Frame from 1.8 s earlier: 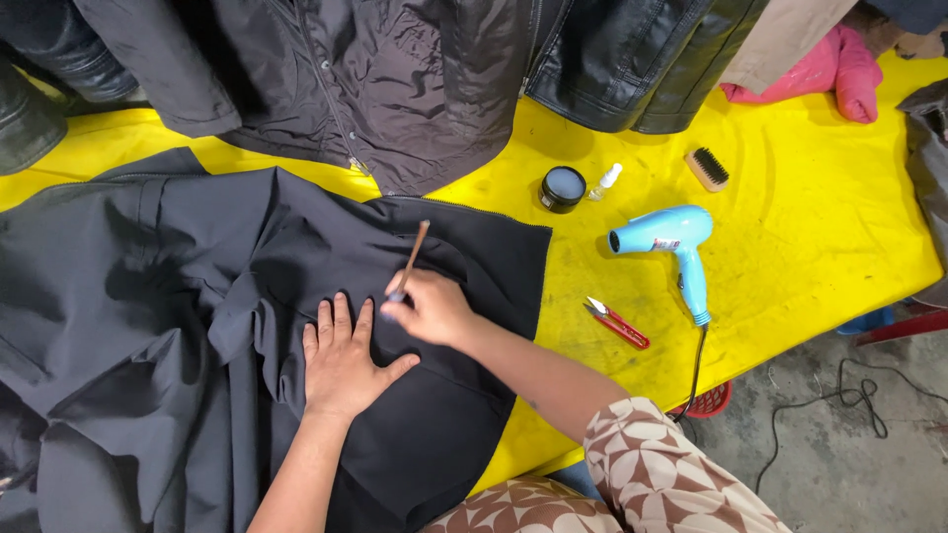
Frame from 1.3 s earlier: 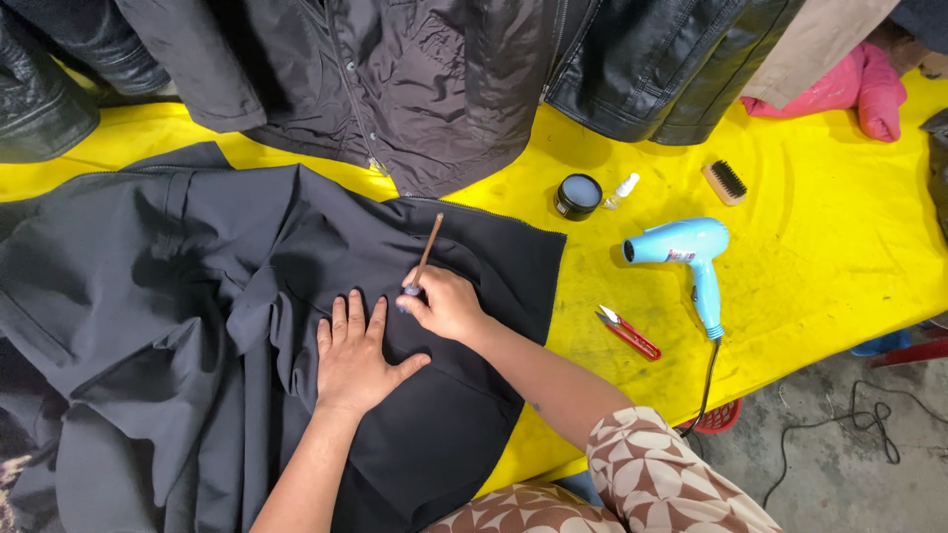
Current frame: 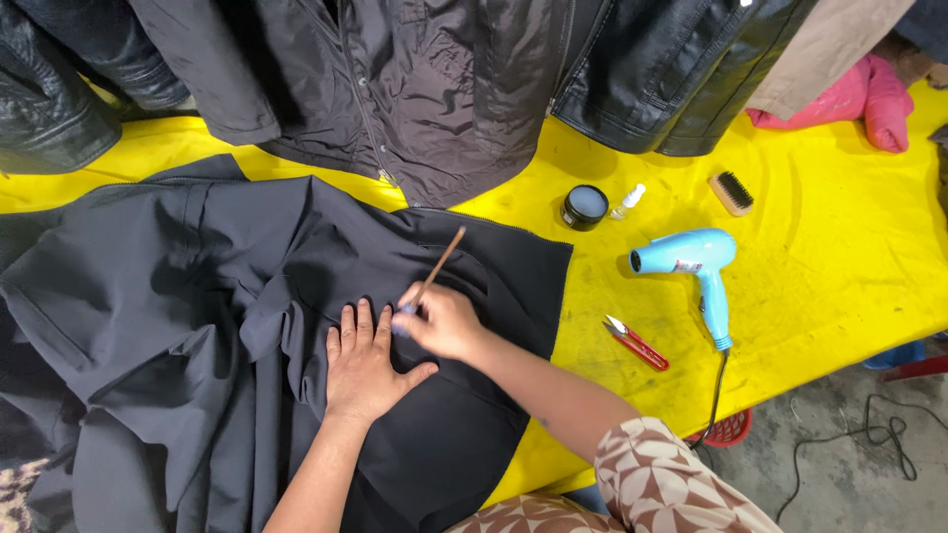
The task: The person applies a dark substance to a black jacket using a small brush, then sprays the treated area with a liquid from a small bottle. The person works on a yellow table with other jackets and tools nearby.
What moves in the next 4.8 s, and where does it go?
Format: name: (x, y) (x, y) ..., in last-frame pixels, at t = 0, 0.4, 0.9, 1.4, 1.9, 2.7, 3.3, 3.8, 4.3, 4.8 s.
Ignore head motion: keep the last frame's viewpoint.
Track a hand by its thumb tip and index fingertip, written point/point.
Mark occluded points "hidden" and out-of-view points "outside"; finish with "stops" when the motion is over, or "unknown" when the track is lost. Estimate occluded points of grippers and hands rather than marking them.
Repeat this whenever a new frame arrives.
thin wooden applicator brush with blue-grey tip: (434, 274) (431, 261) (423, 275) (416, 283) (418, 285) (431, 254) (432, 261) (429, 256) (426, 277) (417, 279)
right hand: (394, 321)/(402, 303) (402, 303)/(409, 286) (396, 316)/(403, 300) (390, 325)/(396, 307) (387, 332)/(391, 314) (398, 298)/(404, 283) (396, 307)/(403, 291) (396, 301)/(405, 285) (396, 319)/(400, 301) (391, 320)/(396, 304)

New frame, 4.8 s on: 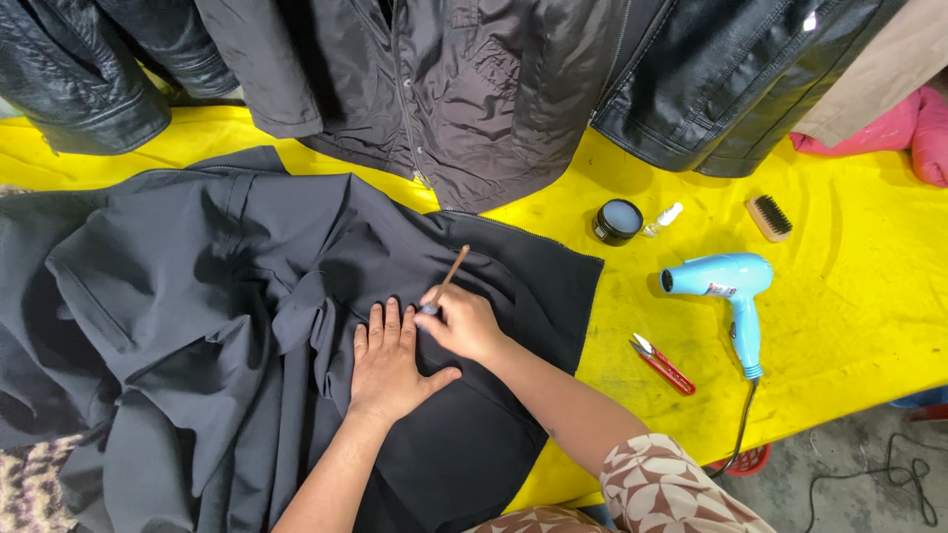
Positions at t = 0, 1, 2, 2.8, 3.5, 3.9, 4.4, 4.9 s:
thin wooden applicator brush with blue-grey tip: (447, 278) (457, 288) (453, 263) (441, 276) (466, 281) (461, 265) (470, 276) (495, 295)
left hand: (465, 371)/(411, 312) (447, 357)/(400, 309) stops
right hand: (418, 317)/(425, 301) (416, 330)/(422, 313) (411, 307)/(419, 291) (410, 319)/(416, 300) (416, 320)/(426, 314) (421, 303)/(428, 291) (431, 314)/(439, 299) (452, 330)/(462, 316)

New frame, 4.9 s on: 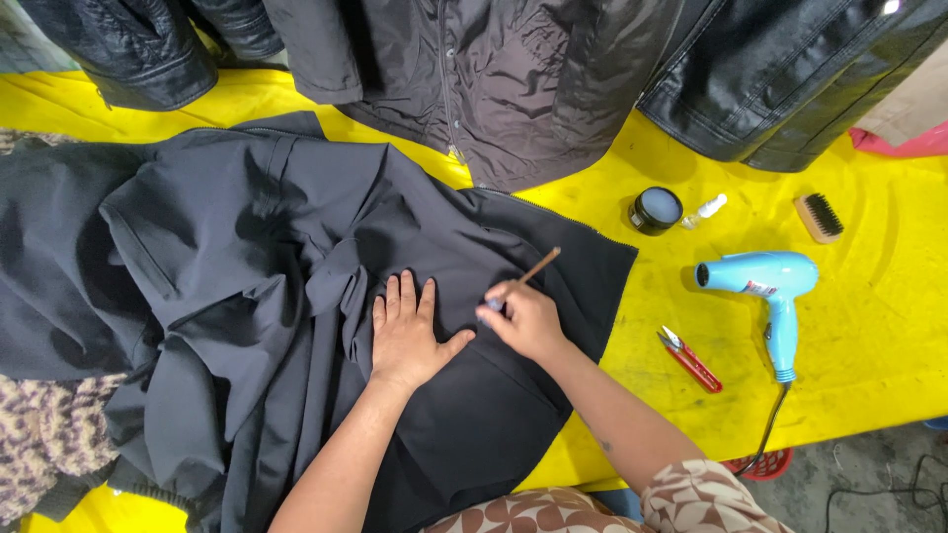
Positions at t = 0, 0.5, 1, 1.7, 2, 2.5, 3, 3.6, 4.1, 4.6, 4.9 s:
thin wooden applicator brush with blue-grey tip: (524, 278) (524, 285) (523, 295) (529, 291) (522, 297) (520, 291) (501, 298) (524, 283) (584, 271) (599, 268) (591, 268)
left hand: (473, 334)/(429, 285) (471, 332)/(429, 284) (471, 330)/(428, 283) (468, 329)/(431, 285) (465, 324)/(432, 284) (471, 342)/(458, 310) (476, 347)/(454, 300) (479, 348)/(457, 300) (480, 352)/(459, 305) (477, 352)/(462, 312) (468, 354)/(468, 324)
right hand: (479, 310)/(490, 297) (477, 316)/(485, 303) (478, 322)/(490, 312) (477, 321)/(485, 307) (479, 328)/(486, 314) (473, 320)/(479, 309) (460, 324)/(469, 318) (481, 307)/(488, 296) (513, 287)/(519, 277) (544, 270)/(543, 267) (550, 263)/(545, 264)

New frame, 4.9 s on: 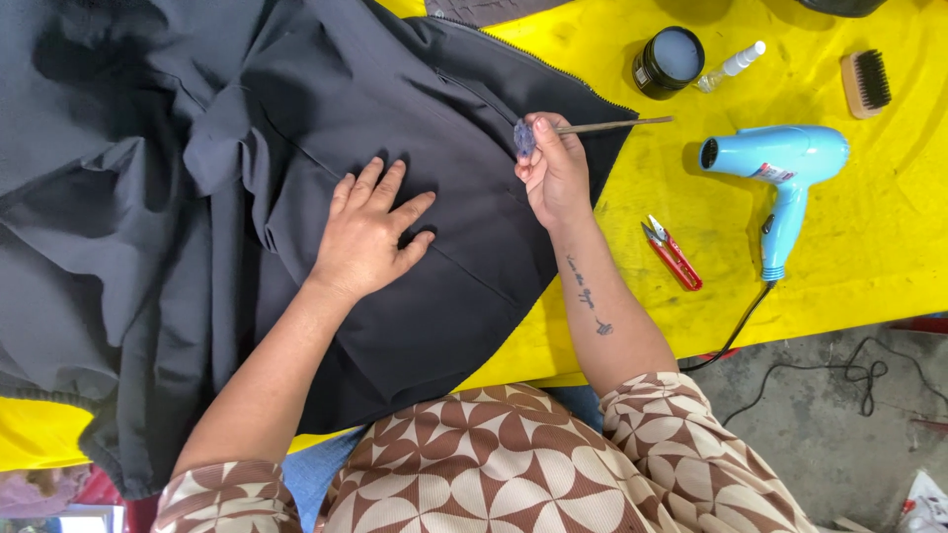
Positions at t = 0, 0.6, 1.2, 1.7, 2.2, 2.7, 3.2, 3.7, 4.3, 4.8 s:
thin wooden applicator brush with blue-grey tip: (592, 127) (496, 169) (502, 163) (497, 165) (497, 166) (504, 154) (509, 157) (513, 172) (527, 195) (532, 213)
left hand: (430, 236)/(430, 198) (467, 267)/(428, 185) (472, 267)/(433, 181) (473, 262)/(435, 178) (478, 259)/(436, 172) (478, 259)/(439, 173) (469, 292)/(450, 231) (482, 337)/(470, 276) (482, 338)/(470, 277) (482, 342)/(476, 283)
right hand: (539, 119)/(533, 120) (433, 219)/(446, 197) (438, 207)/(452, 190) (440, 207)/(449, 187) (446, 198)/(459, 182) (452, 187)/(462, 177) (456, 191)/(464, 177) (467, 210)/(475, 194) (471, 225)/(476, 213) (472, 249)/(478, 236)

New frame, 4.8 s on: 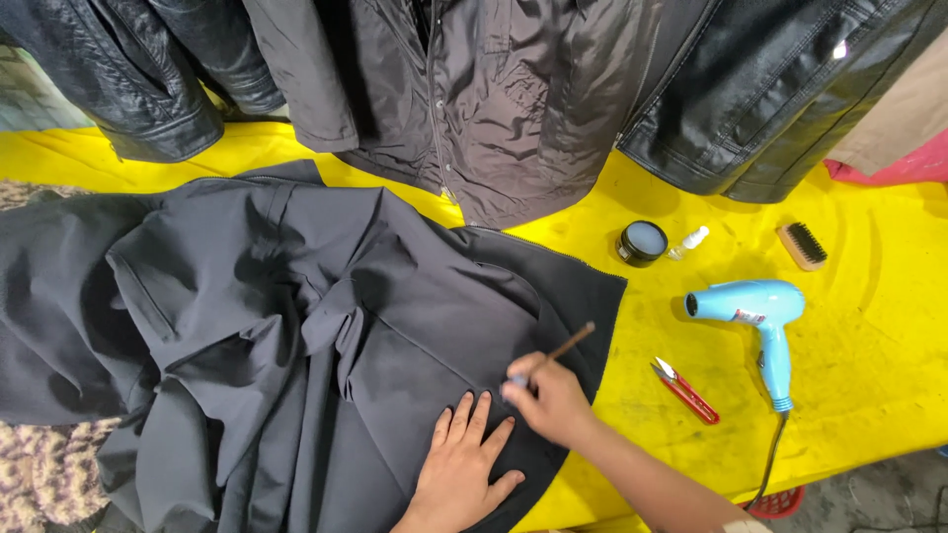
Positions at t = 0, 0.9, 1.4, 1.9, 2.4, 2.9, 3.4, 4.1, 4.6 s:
thin wooden applicator brush with blue-grey tip: (551, 355) (554, 346) (558, 386) (576, 402) (592, 415) (590, 406) (583, 398) (617, 382) (611, 394)
left hand: (521, 472)/(511, 417) (535, 508)/(538, 462) (540, 507)/(531, 452) (539, 510)/(531, 455) (537, 508)/(533, 454) (536, 504)/(533, 450) (529, 503)/(528, 446) (535, 497)/(530, 445) (535, 497)/(532, 442)
right hand: (506, 387)/(510, 377) (521, 375)/(525, 362) (522, 406)/(527, 394) (536, 415)/(545, 408) (547, 427)/(553, 422) (546, 421)/(554, 418) (547, 408)/(554, 401) (560, 400)/(563, 390) (554, 408)/(560, 397)

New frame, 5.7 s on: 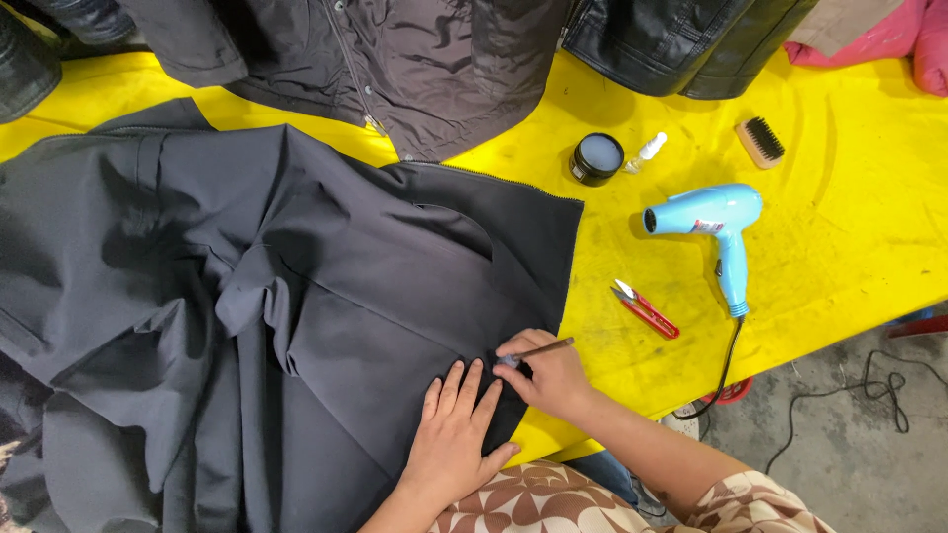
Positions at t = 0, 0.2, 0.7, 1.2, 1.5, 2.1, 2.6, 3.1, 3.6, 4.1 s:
thin wooden applicator brush with blue-grey tip: (536, 351) (543, 319) (539, 311) (511, 336) (519, 322) (520, 325) (528, 305) (524, 316) (503, 333) (501, 325)
left hand: (520, 444)/(499, 381) (520, 444)/(499, 380) (516, 437)/(498, 378) (514, 438)/(494, 379) (515, 439)/(495, 382) (514, 439)/(495, 381) (519, 440)/(495, 375) (512, 425)/(487, 367) stops
right hand: (495, 366)/(499, 353) (501, 344)/(505, 329) (500, 347)/(503, 329) (484, 360)/(485, 344) (485, 349)/(487, 333) (487, 346)/(491, 329) (493, 338)/(495, 323) (484, 348)/(486, 332) (471, 357)/(473, 341) (469, 352)/(471, 336)

